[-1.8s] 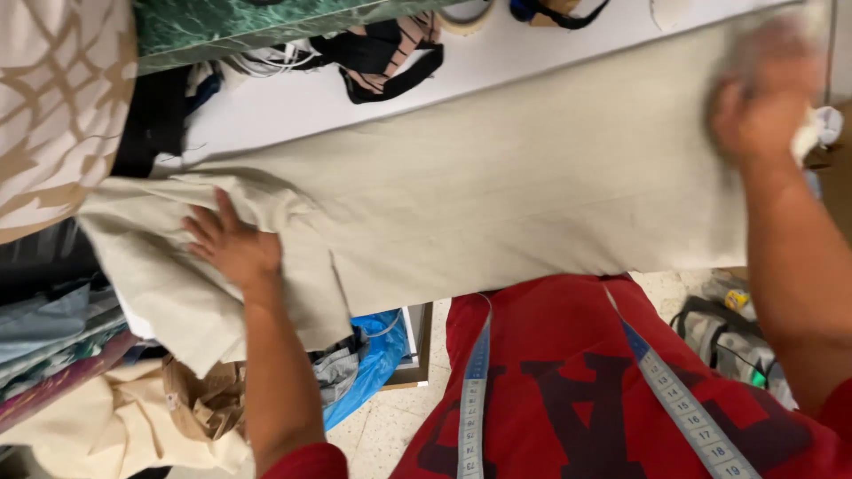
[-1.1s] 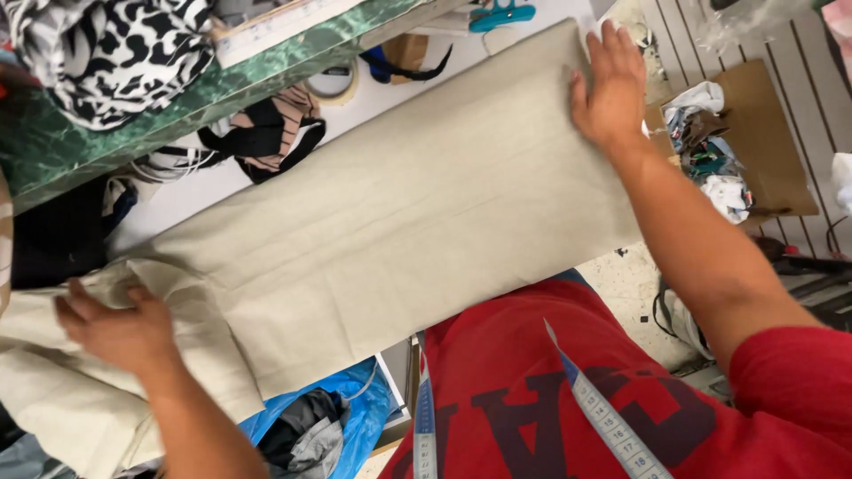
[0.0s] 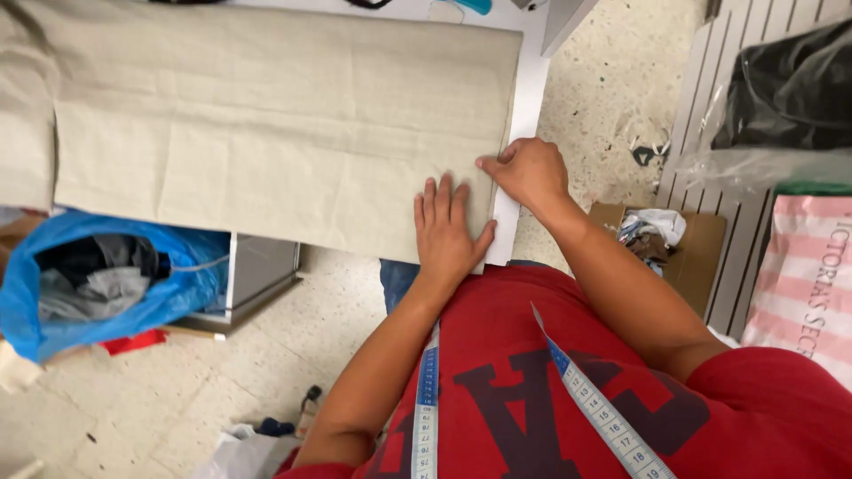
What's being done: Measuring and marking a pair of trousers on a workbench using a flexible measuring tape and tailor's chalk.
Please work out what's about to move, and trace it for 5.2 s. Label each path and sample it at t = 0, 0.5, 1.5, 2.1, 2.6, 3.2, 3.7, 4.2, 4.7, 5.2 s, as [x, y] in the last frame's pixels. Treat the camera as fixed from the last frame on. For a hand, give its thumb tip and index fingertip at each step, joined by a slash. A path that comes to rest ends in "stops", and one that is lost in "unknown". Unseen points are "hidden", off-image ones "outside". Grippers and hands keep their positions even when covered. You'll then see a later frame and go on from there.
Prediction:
beige trousers: [226, 120] [238, 151] [242, 138] [232, 133] [232, 133] [232, 133] [232, 133] [219, 114] [253, 118] [153, 102]
left hand: [493, 219]/[465, 185] [496, 232]/[475, 199] [503, 200]/[495, 162] [504, 198]/[498, 170] [504, 194]/[504, 158] [430, 211]/[415, 178] [50, 227]/[16, 221] outside [67, 203]/[64, 209] [129, 183]/[133, 174]
right hand: [482, 160]/[502, 164] [500, 157]/[508, 153] [504, 113]/[515, 116] [507, 118]/[515, 131] [486, 103]/[509, 52] [435, 30]/[425, 10] [424, 13]/[419, 1] [391, 72]/[392, 65] [354, 75]/[356, 67] [95, 174]/[26, 167]

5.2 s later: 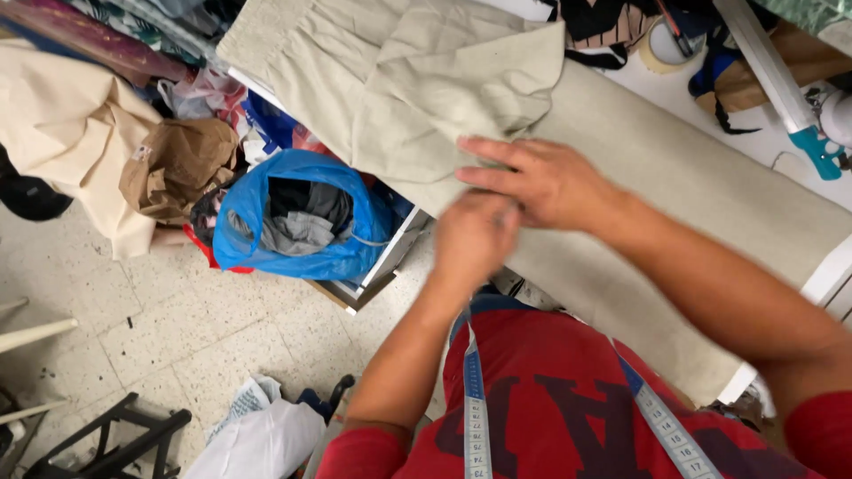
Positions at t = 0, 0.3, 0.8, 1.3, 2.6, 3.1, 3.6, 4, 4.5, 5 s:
beige trousers: [499, 126] [506, 165] [559, 176] [606, 225] [652, 264] [685, 273] [692, 279] [714, 290] stops
left hand: [508, 205]/[510, 198] [646, 340]/[694, 319] [750, 403]/[785, 375] [724, 392]/[732, 384] [726, 403]/[731, 400] [722, 402]/[728, 402] [726, 400]/[738, 399] [738, 404]/[747, 404] [729, 416]/[737, 416] [688, 394]/[654, 371]
right hand: [504, 192]/[479, 171] [760, 205]/[754, 175] [844, 256]/[839, 237] [827, 208]/[838, 197] outside/[851, 221] unknown

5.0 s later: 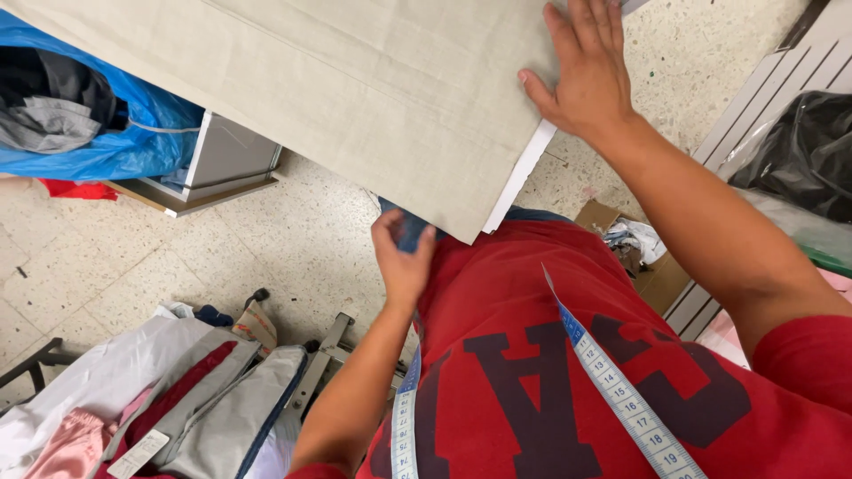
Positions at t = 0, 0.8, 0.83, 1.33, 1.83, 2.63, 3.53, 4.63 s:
beige trousers: [326, 67] [306, 14] [301, 10] outside outside outside outside outside
blue and white measuring tape: [409, 377] [409, 377] [409, 377] [409, 377] [409, 377] [409, 377] [376, 366] [747, 342]
left hand: [427, 229]/[398, 212] [479, 225]/[475, 243] [479, 228]/[475, 240] [477, 235]/[465, 252] [481, 241]/[477, 226] [483, 246]/[480, 240] [380, 281]/[378, 312] [529, 143]/[497, 141]
right hand: [523, 72]/[548, 10] [498, 113]/[535, 36] [497, 118]/[536, 42] [524, 66]/outside [529, 79]/[575, 13] outside unknown

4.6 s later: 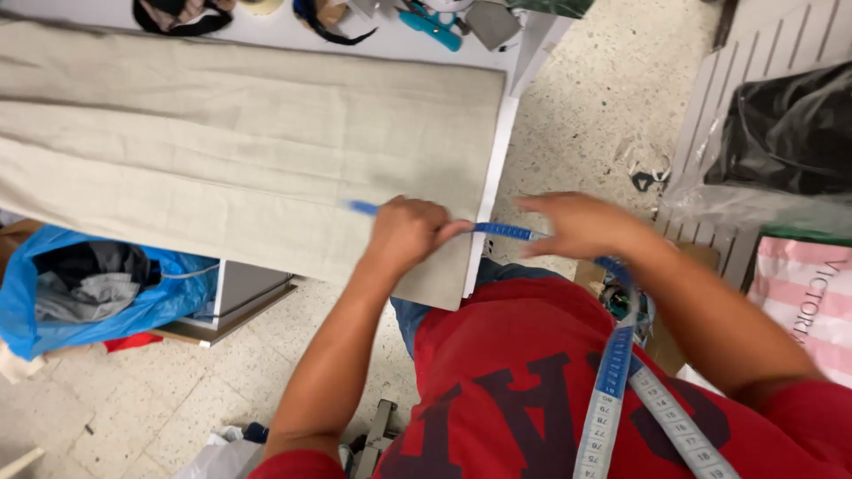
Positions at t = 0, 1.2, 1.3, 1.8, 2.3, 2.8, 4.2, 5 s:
blue and white measuring tape: [615, 359] [500, 340] [500, 330] [500, 338] [506, 341] [505, 341] [513, 347] [503, 349]
white tailor's chalk: hidden [551, 160] [558, 155] [551, 165] [573, 140] [568, 145] [491, 92] [503, 93]
left hand: [463, 219]/[439, 224] [508, 147]/[507, 125] [507, 147]/[507, 124] [505, 148]/[507, 122] [504, 147]/[497, 111] [505, 147]/[498, 113] [531, 155]/[506, 110] [525, 158]/[507, 109]
right hand: [522, 253]/[522, 221] [511, 125]/[514, 143] [520, 128]/[512, 139] [529, 118]/[533, 130] [521, 116]/[542, 138] [519, 113]/[532, 137] [505, 96]/[490, 86] [513, 82]/[502, 84]

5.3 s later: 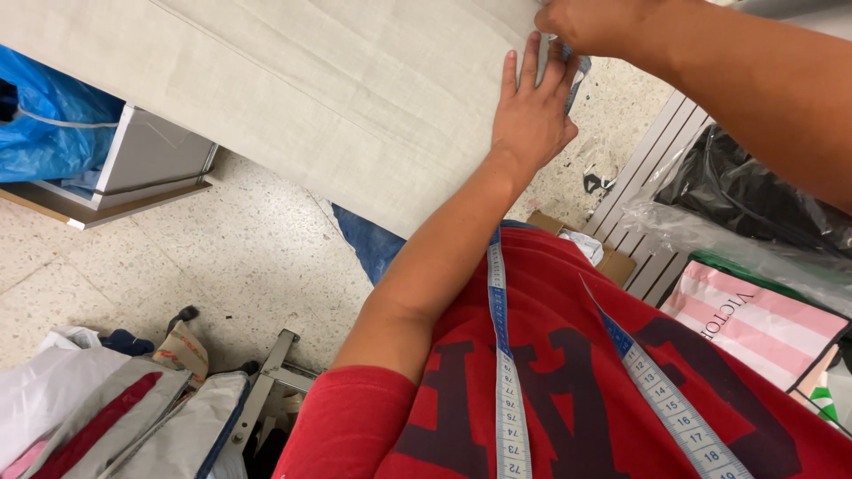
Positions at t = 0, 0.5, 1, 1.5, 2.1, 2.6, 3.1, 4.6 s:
blue and white measuring tape: [499, 317] [499, 318] [482, 323] [481, 340] [487, 348] [490, 348] [495, 348] [498, 340]
left hand: [566, 118]/[575, 52] [569, 122]/[578, 59] [563, 124]/[572, 58] [470, 207]/[471, 189] [502, 217]/[501, 182] stops

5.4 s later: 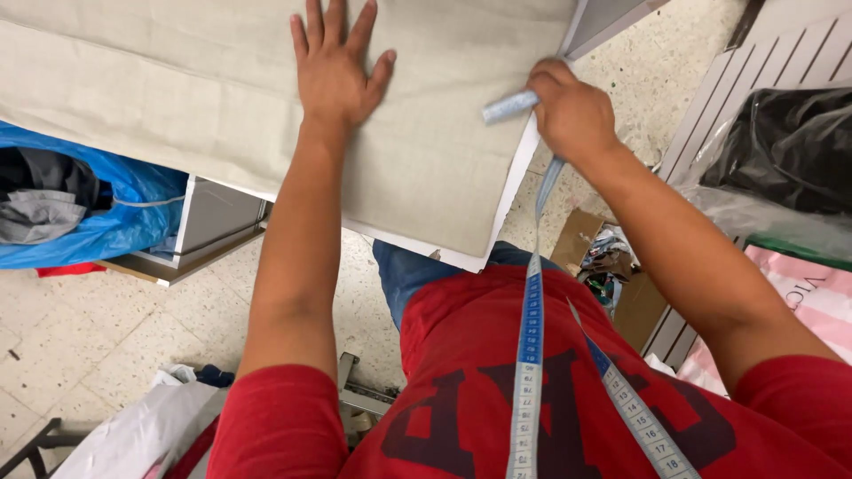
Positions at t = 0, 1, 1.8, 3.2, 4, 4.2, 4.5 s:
beige trousers: [266, 87] [353, 166] stops
blue and white measuring tape: [532, 319] [493, 367] [499, 366] [507, 397] [509, 441] [496, 414] [476, 368]
white tailor's chalk: hidden [523, 280] [522, 284] hidden [544, 233] hidden hidden
left hand: [390, 53]/[372, 4] [462, 272]/[468, 261] [468, 273]/[475, 255] [467, 273]/[481, 254] [464, 280]/[478, 260] [464, 283]/[476, 258] [430, 277]/[439, 240]
right hand: [537, 99]/[531, 92] [483, 256]/[492, 276] [490, 264]/[491, 278] [469, 238]/[452, 253] [523, 221]/[523, 225] [486, 275]/[490, 270] [549, 235]/[533, 204]

